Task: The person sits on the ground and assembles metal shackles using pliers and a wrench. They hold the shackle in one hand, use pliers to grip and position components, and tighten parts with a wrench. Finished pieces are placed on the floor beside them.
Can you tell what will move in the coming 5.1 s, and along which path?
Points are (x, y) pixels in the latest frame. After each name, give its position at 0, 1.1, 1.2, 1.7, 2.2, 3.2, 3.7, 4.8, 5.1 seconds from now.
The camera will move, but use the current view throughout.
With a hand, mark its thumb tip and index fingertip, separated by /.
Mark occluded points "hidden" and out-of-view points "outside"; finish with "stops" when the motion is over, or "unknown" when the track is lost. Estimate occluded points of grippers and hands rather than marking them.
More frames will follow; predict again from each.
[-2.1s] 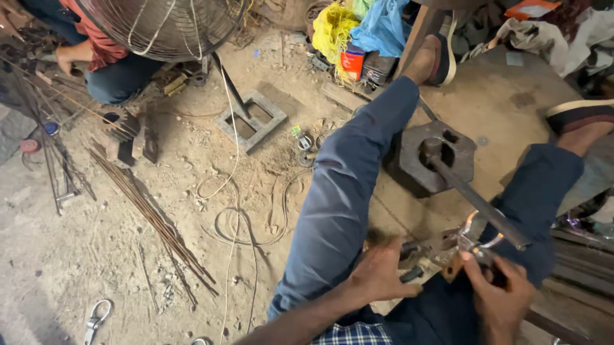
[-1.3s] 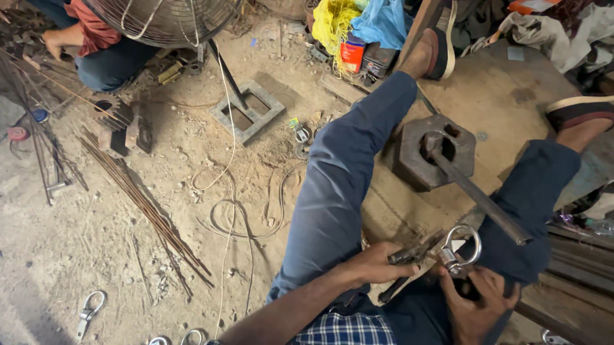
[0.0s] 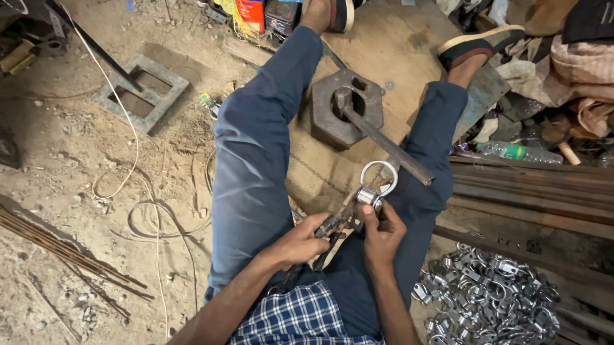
shiny metal shackle with flat tab: (374, 189) (367, 191) (371, 193) (368, 193) (347, 176) (337, 203) (321, 197) stops
black-handled pliers: (337, 223) (335, 215) (336, 215) (335, 217) (321, 218) (308, 249) (300, 244) (299, 239) (299, 238)
small open-ended wrench: hidden (375, 213) (376, 212) (377, 216) (382, 209) (366, 211) (349, 213) (363, 222) (363, 206)
left hand: (327, 246)/(340, 232) (337, 235)/(331, 217) (334, 234)/(326, 207) (340, 235)/(332, 217) (334, 234)/(333, 225) (318, 274)/(325, 260) (311, 267)/(318, 254) (310, 259)/(317, 249) (309, 258)/(317, 248)
right hand: (367, 207)/(372, 195) (360, 208)/(362, 207) (364, 205)/(365, 212) (362, 206)/(361, 208) (381, 213)/(383, 195) (355, 218)/(354, 212) (337, 214)/(340, 217) (368, 205)/(365, 203) (375, 203)/(380, 208)

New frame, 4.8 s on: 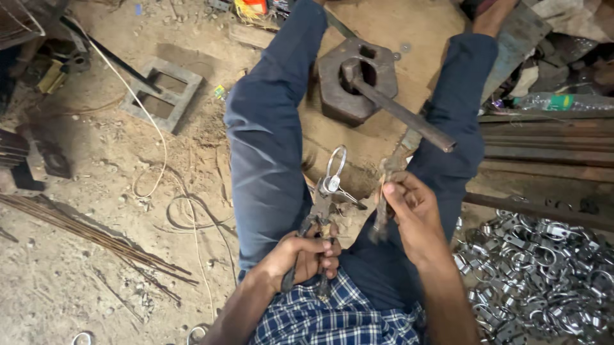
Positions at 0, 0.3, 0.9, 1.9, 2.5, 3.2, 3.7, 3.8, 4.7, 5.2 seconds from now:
shiny metal shackle with flat tab: (335, 178) (337, 177) (343, 178) (360, 182) (374, 192) (325, 178) (339, 186) (340, 187) (339, 190) (340, 175)
black-handled pliers: (316, 225) (316, 224) (322, 226) (326, 225) (335, 234) (308, 228) (312, 228) (313, 228) (313, 231) (312, 221)
small open-ended wrench: (383, 203) (382, 186) (376, 182) (400, 199) (397, 214) (374, 201) (379, 191) (378, 191) (371, 205) (366, 195)
left hand: (328, 245)/(335, 233) (327, 244)/(336, 233) (332, 247)/(340, 236) (339, 251)/(338, 233) (336, 264)/(321, 221) (304, 256)/(325, 233) (306, 261)/(332, 237) (306, 261)/(333, 237) (304, 263)/(328, 240) (311, 246)/(332, 224)
right hand: (387, 184)/(384, 182) (395, 182)/(401, 186) (390, 177)/(401, 180) (370, 210)/(373, 182) (365, 213)/(366, 199) (371, 206)/(366, 190) (375, 198)/(367, 188) (375, 199)/(367, 190) (361, 203)/(365, 204) (360, 192)/(365, 198)

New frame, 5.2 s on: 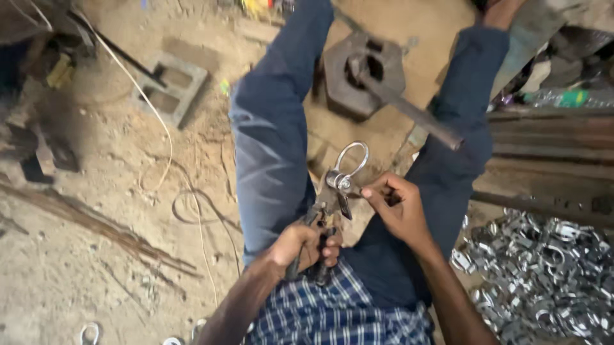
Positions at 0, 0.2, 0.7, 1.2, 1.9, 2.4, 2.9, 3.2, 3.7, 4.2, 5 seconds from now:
shiny metal shackle with flat tab: (345, 173) (352, 155) (353, 145) (351, 143) (350, 142) (352, 140) (352, 141) (351, 137) (375, 129) (378, 130) (383, 137)
black-handled pliers: (318, 218) (332, 199) (336, 187) (334, 186) (336, 187) (334, 183) (334, 183) (333, 176) (329, 177) (327, 147) (349, 141)
small open-ended wrench: (372, 194) (378, 169) (377, 163) (370, 165) (373, 165) (375, 151) (375, 154) (366, 155) (399, 148) (402, 151) (407, 157)
left hand: (317, 243)/(337, 222) (331, 212)/(341, 205) (336, 196)/(347, 194) (334, 195)/(345, 190) (334, 193)/(343, 192) (335, 192)/(345, 190) (334, 190)/(342, 190) (337, 189)/(341, 182) (340, 191)/(350, 191) (352, 167)/(319, 137) (378, 147)/(371, 130)
right hand: (366, 191)/(370, 196) (372, 165)/(379, 162) (370, 160)/(377, 160) (363, 164)/(373, 169) (371, 167)/(379, 161) (367, 155)/(372, 149) (368, 155)/(372, 148) (360, 153)/(366, 152) (397, 150)/(400, 152) (400, 151)/(395, 150) (407, 162)/(401, 157)

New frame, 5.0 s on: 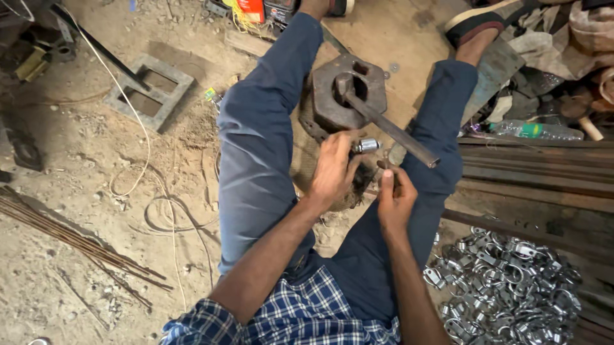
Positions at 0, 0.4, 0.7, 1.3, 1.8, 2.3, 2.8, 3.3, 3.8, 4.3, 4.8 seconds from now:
shiny metal shackle with flat tab: (366, 147) (318, 195) (319, 218) (319, 218) (326, 223) (335, 243) (327, 225) (328, 221) (334, 219) (340, 221) (331, 200)
small open-ended wrench: (387, 168) (393, 204) (352, 214) (346, 215) (353, 221) (358, 235) (351, 222) (354, 222) (360, 221) (370, 220) (397, 216)
left hand: (360, 156)/(355, 140) (310, 166)/(325, 189) (318, 190)/(323, 220) (311, 191)/(323, 214) (325, 197)/(333, 222) (344, 223)/(350, 237) (329, 200)/(333, 226) (324, 193)/(335, 212) (325, 199)/(340, 209) (349, 210)/(348, 211) (327, 176)/(333, 187)
right hand: (387, 172)/(380, 167) (386, 206)/(395, 198) (362, 225)/(360, 209) (342, 220)/(342, 207) (354, 229)/(357, 217) (374, 242)/(359, 231) (350, 230)/(353, 219) (351, 227)/(357, 218) (359, 224)/(367, 216) (367, 223)/(373, 216) (393, 211)/(400, 213)

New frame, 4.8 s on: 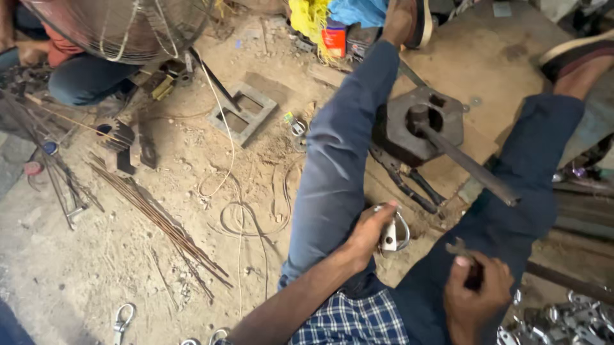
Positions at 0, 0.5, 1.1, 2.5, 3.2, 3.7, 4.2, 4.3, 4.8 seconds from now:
shiny metal shackle with flat tab: (393, 231) (394, 228) (395, 236) (392, 229) (394, 228) (397, 226) (403, 223) (405, 217) (398, 209)
small open-ended wrench: (464, 259) (452, 255) (452, 252) (430, 254) stops
left hand: (392, 207)/(397, 218) (381, 205)/(387, 208) (397, 211)/(390, 217) (387, 213)/(391, 238) (387, 216)/(397, 235) (391, 221)/(397, 237) (408, 227)/(401, 238) (406, 222)/(397, 237) (396, 218)/(397, 244)
right hand: (460, 253)/(468, 256) (447, 250)/(452, 247) (447, 248)/(451, 245) (422, 252)/(428, 248) stops

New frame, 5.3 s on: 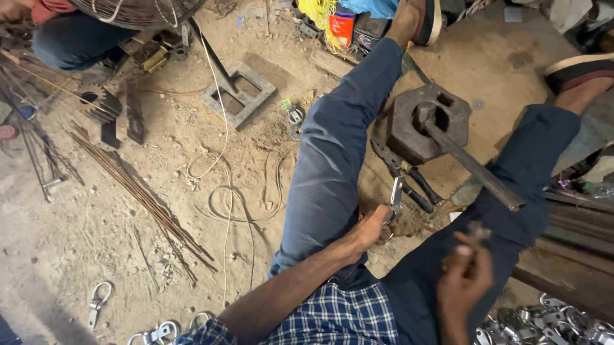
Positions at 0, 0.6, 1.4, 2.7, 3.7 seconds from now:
small open-ended wrench: (471, 244) (473, 231) (452, 240) (492, 232) (490, 231)
right hand: (462, 246)/(458, 237) (459, 243)/(476, 224) (446, 240)/(451, 222) (476, 246)/(491, 225) (475, 246)/(488, 226)

